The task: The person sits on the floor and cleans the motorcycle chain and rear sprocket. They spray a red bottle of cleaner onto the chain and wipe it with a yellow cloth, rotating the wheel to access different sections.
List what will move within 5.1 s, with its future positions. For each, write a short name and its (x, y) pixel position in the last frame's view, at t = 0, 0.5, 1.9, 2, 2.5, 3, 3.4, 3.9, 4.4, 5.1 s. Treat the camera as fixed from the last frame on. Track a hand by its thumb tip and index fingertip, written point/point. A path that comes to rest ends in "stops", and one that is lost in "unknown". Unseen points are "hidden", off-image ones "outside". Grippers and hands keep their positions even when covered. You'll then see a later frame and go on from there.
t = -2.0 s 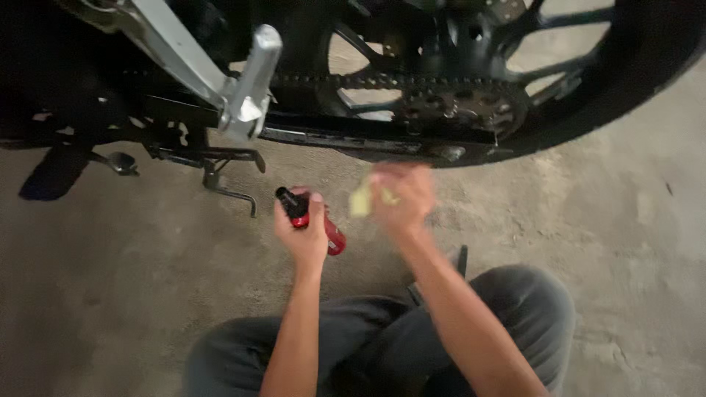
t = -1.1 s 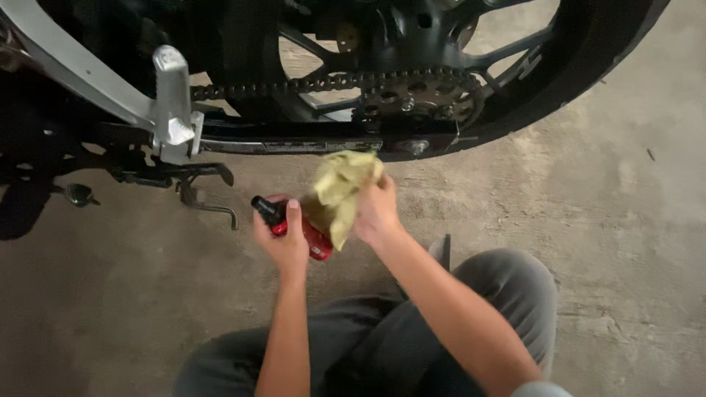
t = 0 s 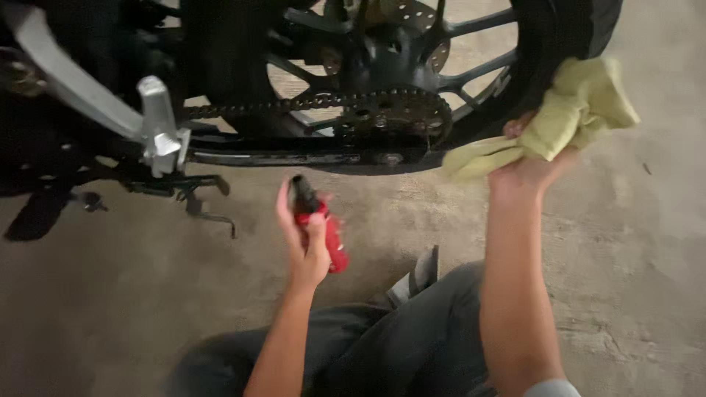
red spray bottle: (320, 224) (323, 173) (354, 82) (349, 84) (323, 119) (294, 156) (299, 154) stops
yellow cloth: (552, 121) (544, 120) (538, 124) (538, 125) (521, 58) (414, 58) (413, 69) (442, 77) (407, 68) (391, 52)
left hand: (317, 215)/(291, 181) (349, 161)/(295, 107) (354, 79)/(383, 10) (349, 84)/(369, 17) (337, 109)/(311, 49) (317, 142)/(295, 111) (322, 141)/(306, 104) (322, 140)/(306, 102) (321, 139)/(304, 100) (324, 139)/(307, 105)
right hand: (596, 126)/(553, 107) (593, 126)/(567, 99) (573, 111)/(572, 105) (573, 115)/(573, 104) (529, 61)/(517, 47) (404, 75)/(414, 70) (409, 31)/(392, 13) (458, 92)/(443, 79) (398, 81)/(397, 70) (403, 68)/(401, 49)

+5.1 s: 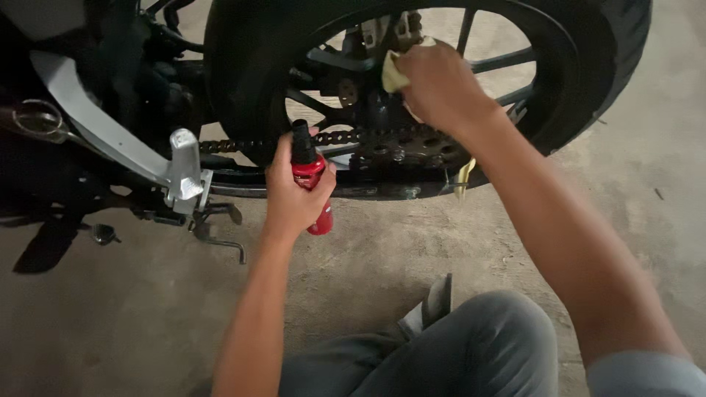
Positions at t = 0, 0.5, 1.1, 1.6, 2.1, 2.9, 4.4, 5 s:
yellow cloth: (399, 79) (393, 80) (459, 116) (413, 77) (411, 89) (410, 77) (397, 88) (394, 86)
right hand: (411, 95)/(409, 77) (390, 94)/(401, 71) (430, 104)/(445, 106) (409, 96)/(420, 91) (408, 88)/(416, 86) (415, 45)/(415, 57) (391, 75)/(399, 66) (383, 40)/(404, 30)

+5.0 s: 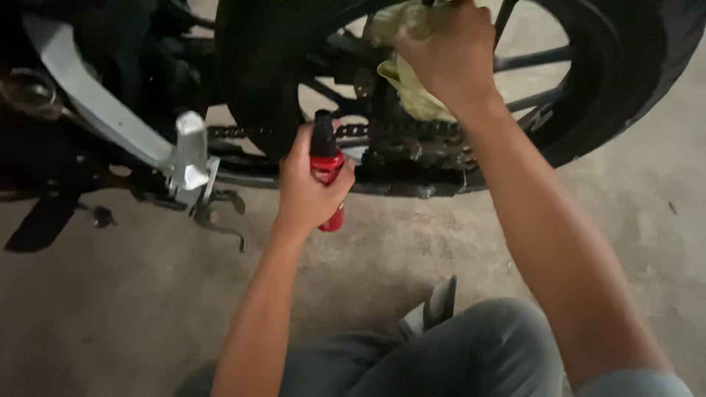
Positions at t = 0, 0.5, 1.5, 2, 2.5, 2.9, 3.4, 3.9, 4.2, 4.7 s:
yellow cloth: (410, 79) (406, 74) (401, 107) (416, 100) (425, 103) (428, 106) (464, 106) (481, 105) stops
right hand: (403, 30)/(425, 21) (405, 3)/outside (410, 106)/(395, 101) (397, 98)/(400, 73) (406, 98)/(409, 75) (417, 95)/(418, 79) (469, 99)/(474, 81) (500, 81)/(506, 59) (501, 76)/(503, 70) (500, 71)/(514, 39)

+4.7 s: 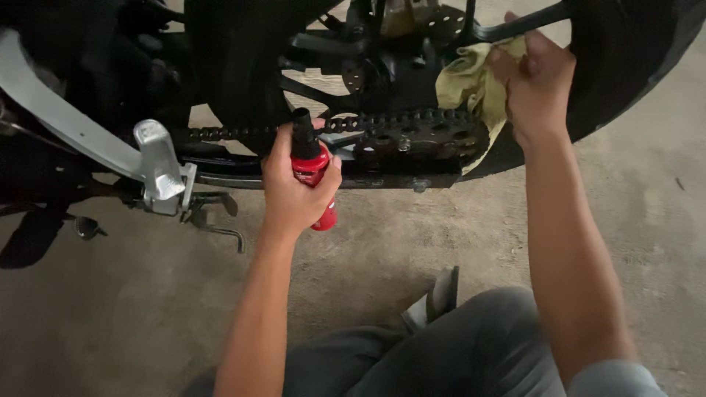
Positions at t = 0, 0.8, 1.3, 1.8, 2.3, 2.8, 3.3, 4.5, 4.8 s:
yellow cloth: (474, 88) (504, 85) (487, 89) (482, 88) (470, 104) (478, 125) (477, 106) (470, 111) (484, 76)
right hand: (494, 54)/(509, 18) (554, 17)/(541, 25) (541, 14)/(523, 29) (543, 23)/(527, 22) (473, 104)/(470, 88) (478, 111)/(467, 95) (477, 99)/(475, 85) (470, 76)/(463, 65) (538, 58)/(520, 39)

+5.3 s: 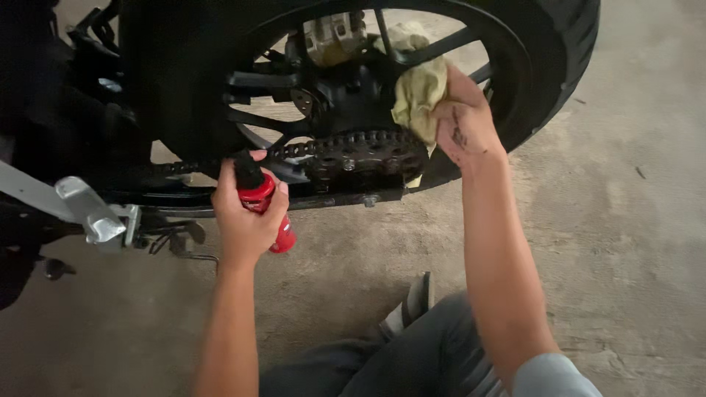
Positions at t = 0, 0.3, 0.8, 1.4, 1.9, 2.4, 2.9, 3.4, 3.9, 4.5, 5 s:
yellow cloth: (419, 90) (434, 92) (427, 89) (426, 91) (415, 102) (407, 97) (418, 98) (421, 97) (433, 93) (429, 98) (427, 96)
right hand: (434, 112)/(430, 57) (455, 60)/(458, 47) (460, 49)/(455, 43) (439, 53)/(435, 52) (414, 66)/(411, 69) (394, 82)/(397, 85) (429, 55)/(427, 76) (438, 43)/(435, 49) (450, 52)/(451, 48) (449, 53)/(439, 54) (446, 56)/(435, 54)

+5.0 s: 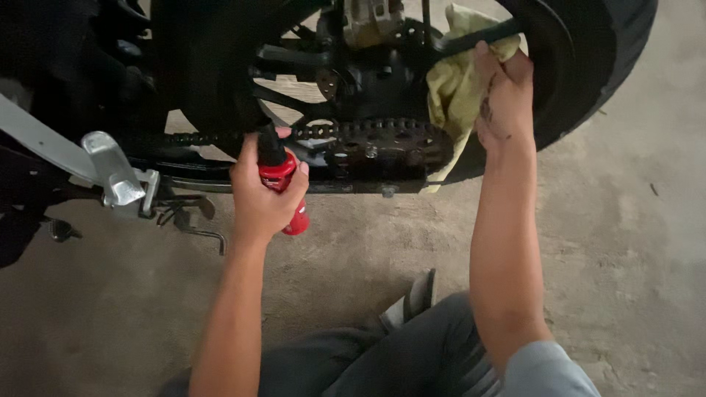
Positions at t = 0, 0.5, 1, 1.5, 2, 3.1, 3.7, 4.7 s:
yellow cloth: (458, 86) (447, 113) (444, 116) (406, 203) (433, 173) (439, 152) (439, 139) (438, 149)
right hand: (483, 46)/(471, 42) (476, 115)/(439, 105) (454, 116)/(451, 104) (435, 151)/(431, 144) (449, 145)/(442, 128) (448, 127)/(444, 114) (448, 129)/(451, 116) (439, 141)/(442, 115)

